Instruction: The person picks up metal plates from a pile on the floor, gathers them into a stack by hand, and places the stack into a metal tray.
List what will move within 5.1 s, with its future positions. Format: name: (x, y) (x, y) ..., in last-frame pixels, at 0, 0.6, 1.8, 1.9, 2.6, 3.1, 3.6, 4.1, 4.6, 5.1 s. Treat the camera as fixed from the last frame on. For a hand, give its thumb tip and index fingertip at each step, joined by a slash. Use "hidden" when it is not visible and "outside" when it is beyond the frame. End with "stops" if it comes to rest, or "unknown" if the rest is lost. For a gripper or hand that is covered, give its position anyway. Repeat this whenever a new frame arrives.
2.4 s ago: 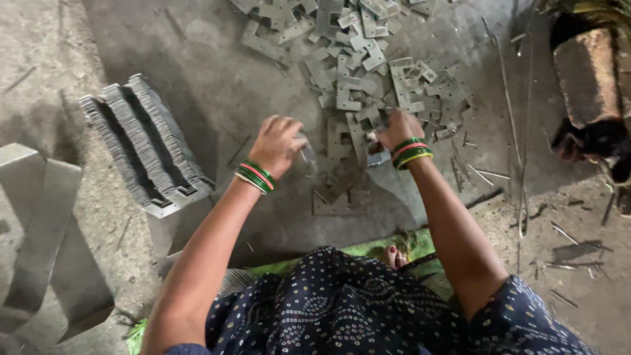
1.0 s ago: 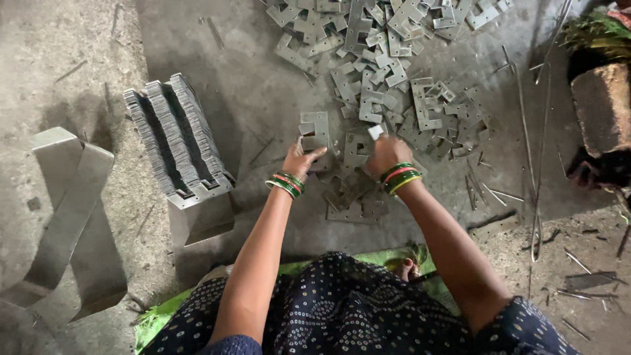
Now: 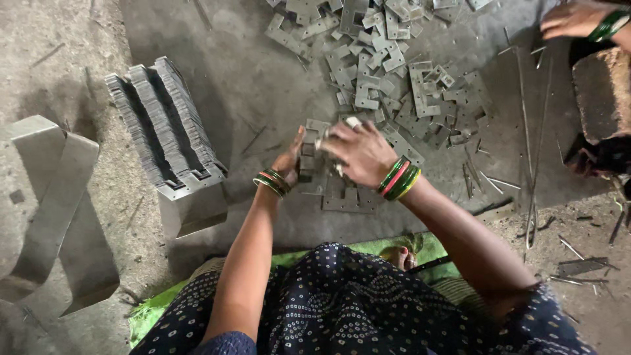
stack of notched metal plates: (314, 151) (296, 148) (302, 153) (303, 156) (321, 157) (325, 155) (319, 158) (321, 164) (316, 158) (315, 163)
left hand: (301, 136)/(316, 140) (289, 140)/(294, 133) (272, 134)/(294, 136) (276, 136)/(304, 138) (291, 135)/(317, 137) (301, 132)/(322, 141) (297, 134)/(316, 136) (295, 140)/(320, 147) (287, 134)/(321, 143) (283, 134)/(304, 136)
right hand: (346, 164)/(333, 149) (350, 173)/(350, 150) (358, 143)/(341, 139) (358, 138)/(347, 135) (399, 155)/(406, 136) (379, 154)/(382, 145) (374, 171)/(378, 151) (363, 143)/(372, 124) (350, 162)/(353, 138) (351, 210)/(349, 186)

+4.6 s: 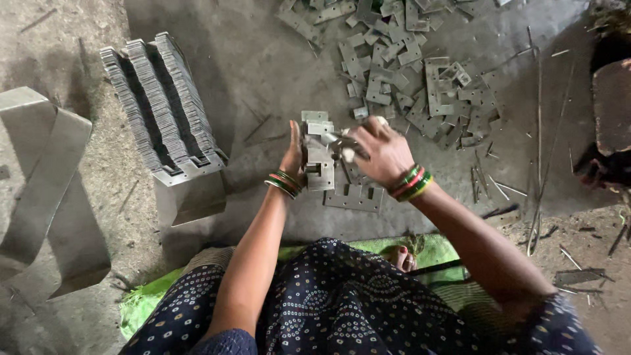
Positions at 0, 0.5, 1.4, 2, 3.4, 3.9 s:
stack of notched metal plates: (318, 151) (316, 155) (304, 146) (307, 147) (299, 161) (309, 158)
left hand: (290, 124)/(324, 135) (286, 124)/(306, 127) (275, 132)/(301, 132) (293, 135)/(302, 131) (271, 136)/(295, 135) (287, 137)/(296, 133)
right hand: (354, 156)/(358, 132) (352, 205)/(351, 181) (363, 114)/(380, 104) (402, 134)/(403, 122) (333, 123)/(322, 104) (360, 132)/(376, 117)

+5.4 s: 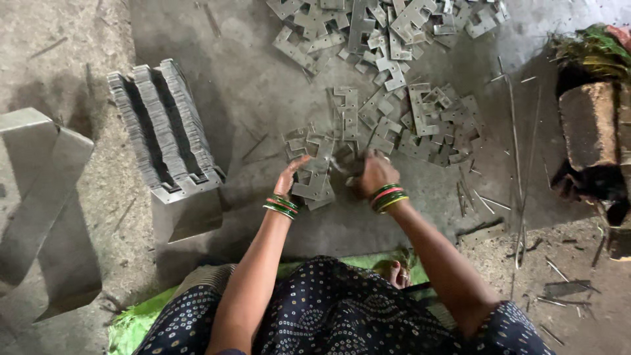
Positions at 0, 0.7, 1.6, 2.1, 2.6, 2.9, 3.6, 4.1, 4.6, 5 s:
stack of notched metal plates: (314, 170) (306, 167) (315, 164) (322, 164) (332, 169) (338, 173) (327, 167) (328, 175) (314, 175) (310, 181)
notched metal plate: (422, 109) (422, 109) (422, 101) (399, 126) hidden hidden hidden hidden hidden hidden
notched metal plate: hidden hidden hidden hidden hidden hidden (455, 129) (433, 132) (214, 142) (12, 262)
left hand: (304, 160)/(313, 158) (294, 165)/(306, 163) (292, 165)/(310, 159) (299, 145)/(318, 142) (315, 156)/(328, 154) (324, 154)/(336, 154) (315, 155)/(328, 154) (315, 165)/(327, 164) (294, 171)/(302, 162) (278, 163)/(285, 147)
right hand: (363, 168)/(369, 162) (359, 104)/(364, 93) (417, 115)/(425, 113) (399, 136)/(396, 118) (422, 140)/(418, 137) (405, 162)/(403, 140) (442, 132)/(445, 132) (423, 126)/(430, 124) (211, 148)/(205, 137) (60, 277)/outside

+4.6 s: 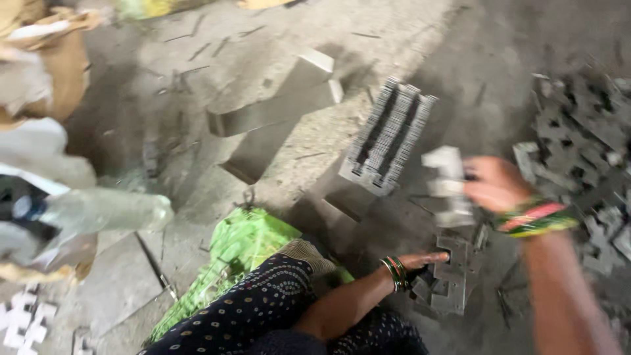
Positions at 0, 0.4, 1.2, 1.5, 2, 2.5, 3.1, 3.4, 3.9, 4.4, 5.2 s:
stack of notched metal plates: (449, 276) (442, 277) (402, 203) (379, 204) (366, 192) stops
notched metal plate: (449, 187) (357, 158) hidden hidden hidden hidden hidden hidden hidden hidden hidden
left hand: (449, 256)/(456, 257) (445, 239)/(457, 234) (377, 207)/(386, 188) (360, 209)/(379, 188) (346, 195)/(352, 145) (343, 191)/(361, 156) (388, 202)/(394, 142) (477, 242)/(486, 220) (578, 321)/(620, 277) (585, 277)/(596, 258) (565, 251)/(587, 258)
right hand: (445, 189)/(443, 179) (363, 184)/(356, 137) (398, 220)/(443, 195) (381, 223)/(411, 191) (381, 214)/(418, 188) (383, 201)/(403, 188) (456, 218)/(494, 202) outside outside outside outside

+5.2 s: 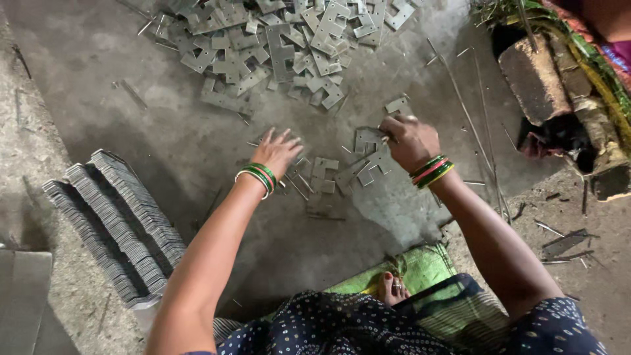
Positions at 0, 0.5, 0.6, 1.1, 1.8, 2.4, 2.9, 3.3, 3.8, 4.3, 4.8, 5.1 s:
stack of notched metal plates: hidden (293, 156) (289, 170) (291, 202) (280, 213) (297, 207) (301, 196) (307, 194) (297, 190) (300, 198) (302, 198) (309, 206)
long bent wire hook: (477, 133) (477, 133) (477, 133) (477, 133) (477, 133) (477, 133) (477, 133) (477, 133) (468, 132) outside outside (339, 29)
pile of loose metal plates: (279, 41) (279, 41) (279, 41) (279, 41) (279, 41) (279, 41) (279, 41) (279, 41) (279, 41) (279, 41) (279, 41) (296, 39)
notched metal plate: (400, 110) (400, 110) (400, 110) (400, 110) (400, 110) (400, 110) (400, 129) (374, 150) hidden hidden hidden hidden
left hand: (287, 154)/(298, 143) (293, 166)/(290, 154) (300, 167)/(294, 157) (292, 191)/(293, 186) (262, 189)/(282, 190) (285, 194)/(297, 192) (280, 184)/(301, 179) (284, 179)/(309, 176) (302, 182)/(297, 171) (307, 192)/(308, 190) (310, 192)/(307, 191) (316, 199)/(311, 192)
right hand: (385, 139)/(379, 136) (378, 162)/(375, 154) (366, 164)/(367, 153) (363, 183)/(362, 174) (330, 189)/(320, 186) (382, 153)/(375, 136) (394, 134)/(406, 123) (382, 148)/(377, 142) (476, 186)/(489, 182) (396, 34)/(408, 23) (368, 31)/(371, 24) (365, 117)/(373, 98)

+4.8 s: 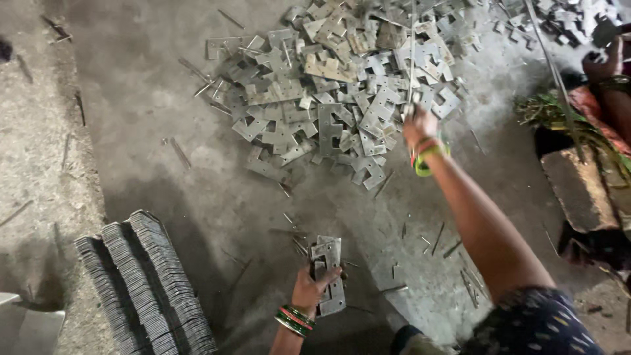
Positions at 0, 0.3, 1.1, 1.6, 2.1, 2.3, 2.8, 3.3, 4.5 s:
stack of notched metal plates: (328, 275) (336, 288) (329, 301) (325, 302) (337, 304) (339, 311) outside outside (344, 337)
long bent wire hook: (412, 54) (394, 129) (470, 189) (489, 32) (474, 185) (457, 251) (550, 236) (533, 304) (561, 290)
pile of loose metal plates: (333, 91) (341, 116) (353, 175) (352, 164) (354, 177) (360, 204) (390, 258) stops
left hand: (338, 271)/(333, 265) (344, 282)/(339, 270) (333, 296)/(323, 281) (329, 295)/(324, 283) (343, 301)/(338, 288) (345, 303)/(338, 289) (354, 342)/(357, 325) (342, 328)/(375, 325) (340, 320)/(347, 319)
right hand: (409, 111)/(412, 104) (401, 197)/(410, 177) (468, 238)/(478, 222) (466, 83)/(480, 75) (489, 258)/(493, 236) (499, 347)/(504, 312) (544, 309)/(551, 284) outside outside/(552, 334)

